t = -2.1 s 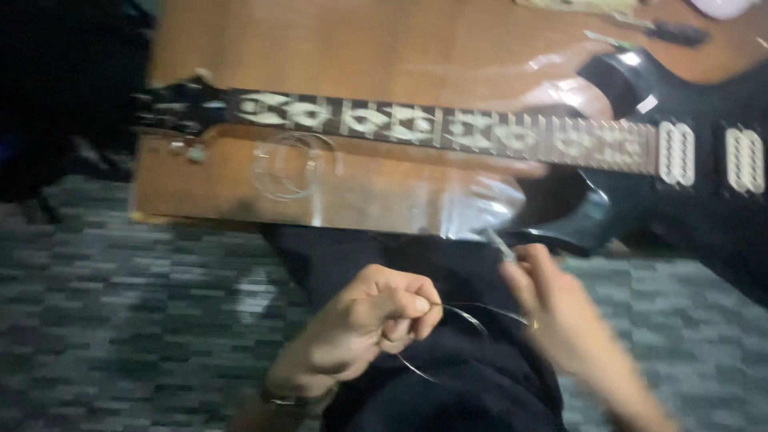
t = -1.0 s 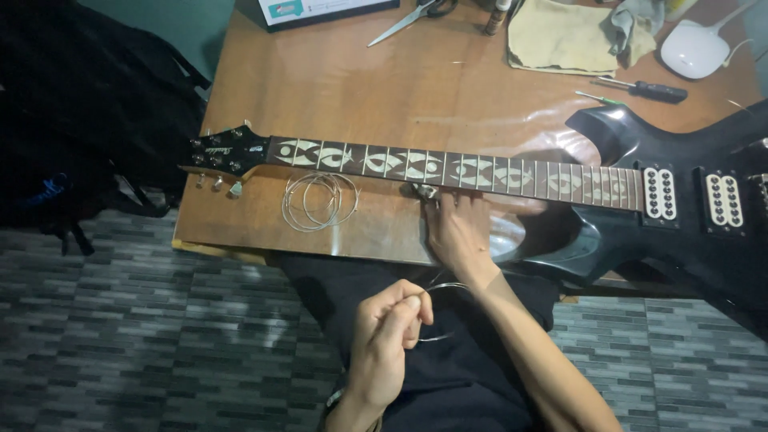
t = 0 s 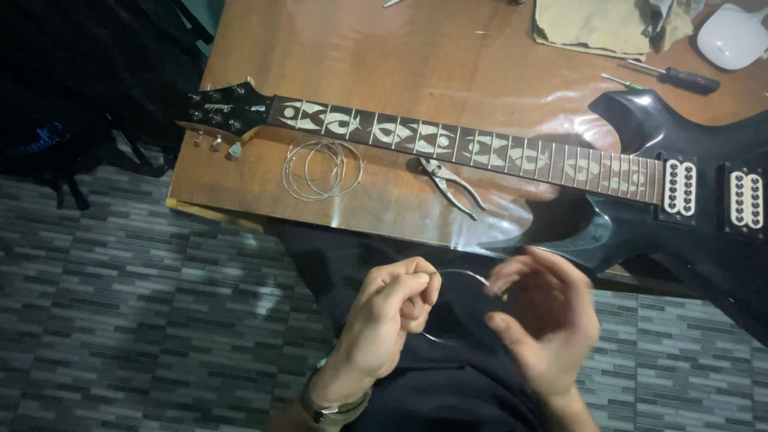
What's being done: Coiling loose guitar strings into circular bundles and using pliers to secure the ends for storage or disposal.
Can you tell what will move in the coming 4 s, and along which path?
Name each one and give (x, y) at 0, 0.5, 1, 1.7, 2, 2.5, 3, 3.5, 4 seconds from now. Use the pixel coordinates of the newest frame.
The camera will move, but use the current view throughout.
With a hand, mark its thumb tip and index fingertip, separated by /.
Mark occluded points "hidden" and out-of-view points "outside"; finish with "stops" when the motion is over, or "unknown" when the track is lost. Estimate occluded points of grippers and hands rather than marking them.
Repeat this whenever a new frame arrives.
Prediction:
thick curled guitar string: (456, 272) (463, 286) (474, 286) (484, 282) (494, 291) (499, 288) (507, 283) (508, 278) (525, 298)
left hand: (427, 279)/(430, 302) (430, 292)/(431, 320) (449, 294)/(453, 320) (451, 288)/(457, 315) (462, 295)/(462, 321) (464, 295)/(472, 317) (465, 294)/(476, 322) (470, 299)/(486, 327) (488, 311)/(496, 338)
right hand: (491, 317)/(532, 251) (506, 287)/(505, 280) (490, 292)/(489, 290) (523, 302)/(536, 288) (534, 277)/(539, 277) (534, 317)/(520, 312) (534, 318)/(574, 291) (544, 284)/(540, 285) (584, 315)/(582, 309)

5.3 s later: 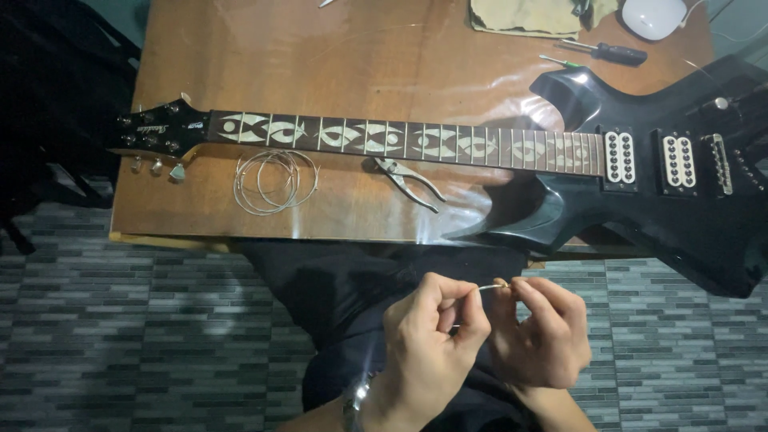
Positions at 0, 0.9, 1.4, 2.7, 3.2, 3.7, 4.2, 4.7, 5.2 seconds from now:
thick curled guitar string: (487, 287) (506, 320) (477, 279) hidden hidden hidden hidden hidden hidden
long thin guitar string: (694, 66) (694, 66) (694, 66) (694, 66) (694, 66) (694, 66) (649, 99) hidden hidden
left hand: (478, 295)/(469, 302) (497, 317)/(496, 316) (461, 282)/(472, 296) (355, 180)/(364, 182) (473, 182)/(476, 185) (463, 191)/(466, 198) (583, 239)/(588, 237) (338, 203)/(399, 190) (398, 276)/(411, 321)
right hand: (510, 278)/(520, 285) (518, 336)/(512, 331) (497, 271)/(496, 274) (322, 371)/(307, 325) (414, 300)/(409, 246) (423, 294)/(421, 292) (696, 99)/(688, 99) (438, 272)/(432, 261) (478, 299)/(460, 255)

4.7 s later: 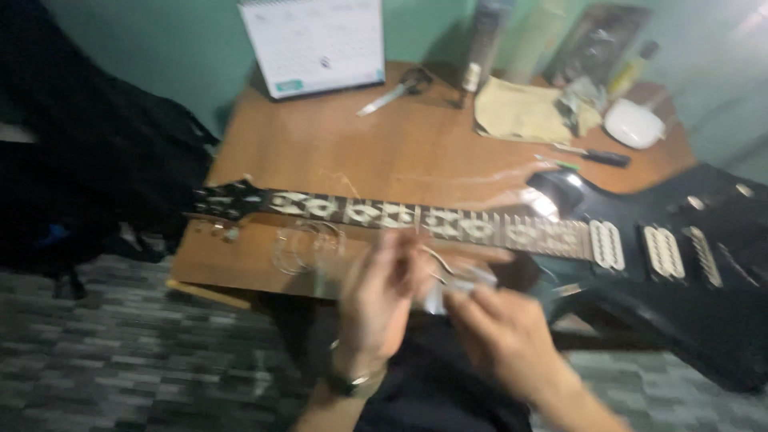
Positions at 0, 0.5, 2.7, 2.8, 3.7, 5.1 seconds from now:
metal pliers: (437, 263) (437, 263) hidden (495, 400) (497, 396) (513, 405)
long thin guitar string: hidden hidden (526, 337) (524, 339) (482, 375) (495, 391)
left hand: (383, 236)/(428, 235) (418, 292)/(423, 334) (461, 339)/(444, 324) (460, 334)/(445, 325) (462, 347)/(459, 349) (477, 358)/(472, 361)
right hand: (452, 313)/(447, 303) (481, 338)/(471, 301) unknown

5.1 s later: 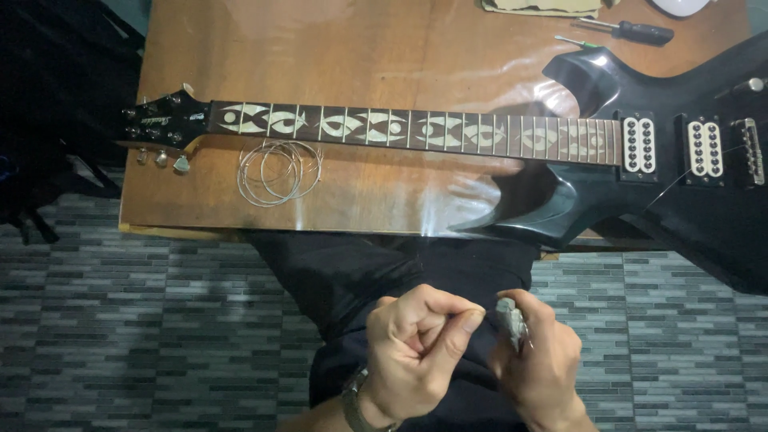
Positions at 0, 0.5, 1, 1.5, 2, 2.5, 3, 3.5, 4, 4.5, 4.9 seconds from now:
metal pliers: (514, 326) (527, 333) (525, 333) (520, 331) (528, 325) (533, 339) (537, 356) (551, 336) (546, 344) (560, 352) (559, 352)
long thin guitar string: (492, 312) (506, 337) (502, 333) (502, 329) (516, 335) (520, 343) (518, 352) (533, 344) (526, 350) (536, 351) (537, 351)
left hand: (479, 316)/(473, 319) (484, 325)/(483, 336) (486, 329)/(491, 334) (487, 331)/(492, 335) (496, 332)/(497, 349) (498, 342)/(502, 353) (504, 356)/(505, 358) (516, 346)/(511, 361) (502, 347)/(504, 361) (511, 352)/(513, 363) (511, 352)/(509, 365)
right hand: (507, 332)/(509, 296) (501, 322)/(491, 287) (499, 331)/(490, 297) (487, 322)/(497, 298) (506, 318)/(508, 276) (504, 335)/(505, 290) (510, 347)/(492, 321) (543, 298)/(545, 279) (517, 316)/(520, 282) (554, 309)/(560, 297) (546, 316)/(552, 299)

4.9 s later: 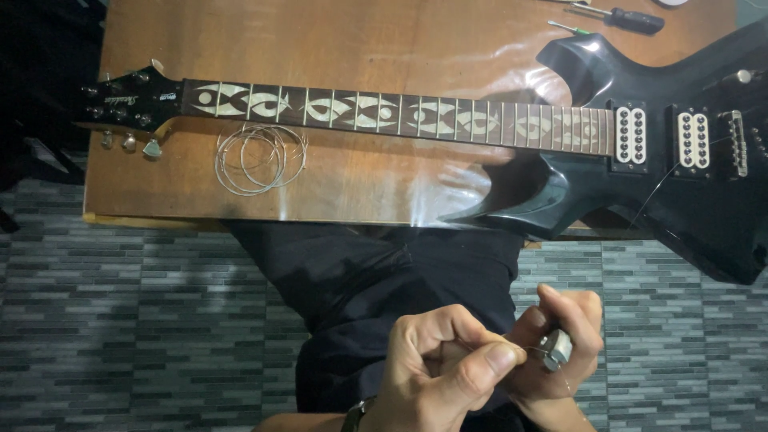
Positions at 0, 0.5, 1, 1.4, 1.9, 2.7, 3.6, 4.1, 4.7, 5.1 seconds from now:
metal pliers: (554, 349) (556, 350) (539, 350) (550, 390) (552, 394) (528, 408) (507, 321) (533, 296) (596, 300) (638, 305)
long thin guitar string: (534, 350) (530, 352) (518, 363) (509, 358) (509, 360) (477, 269) (488, 256) (474, 285) (503, 275) (496, 263)
left hand: (508, 352)/(505, 365) (499, 350)/(497, 363) (510, 375)/(502, 370) (491, 365)/(489, 355) (494, 360)/(491, 359) (457, 332)/(459, 323) (414, 300)/(401, 292) (417, 328)/(408, 323) (403, 290)/(402, 299) (414, 303)/(409, 298)
right hand: (542, 313)/(547, 294) (543, 314)/(537, 297) (508, 355)/(487, 320) (560, 425)/(504, 377) outside/(517, 426) (527, 427)/outside (491, 338)/(469, 302) (513, 295)/(521, 248) (618, 258)/(612, 234) (543, 273)/(566, 250)

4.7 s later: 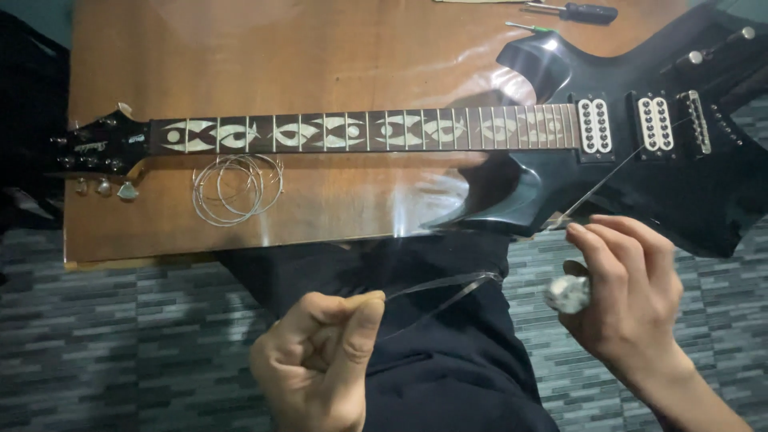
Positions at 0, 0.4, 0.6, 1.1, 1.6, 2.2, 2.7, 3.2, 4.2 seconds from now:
metal pliers: (569, 294) (608, 295) (592, 295) (547, 393) (544, 303) (516, 333) (515, 360) (504, 345) (559, 323)
long thin guitar string: (474, 281) (469, 268) (454, 280) (462, 314) (477, 314) (490, 344) (477, 344) (474, 336) (485, 335)
left hand: (376, 307)/(376, 316) (392, 318)/(388, 313) (391, 321)/(386, 315) (468, 356)/(449, 262) (463, 331)/(459, 328) (477, 335)/(463, 346) (469, 353)/(462, 347) (466, 350)/(456, 345) (446, 342)/(446, 347)
right hand: (585, 251)/(576, 228) (515, 273)/(536, 248) (498, 276)/(516, 254) (481, 336)/(481, 319) (512, 303)/(484, 288) (511, 294)/(506, 274) (544, 394)/(501, 329) (548, 322)/(521, 311) (581, 302)/(599, 316)

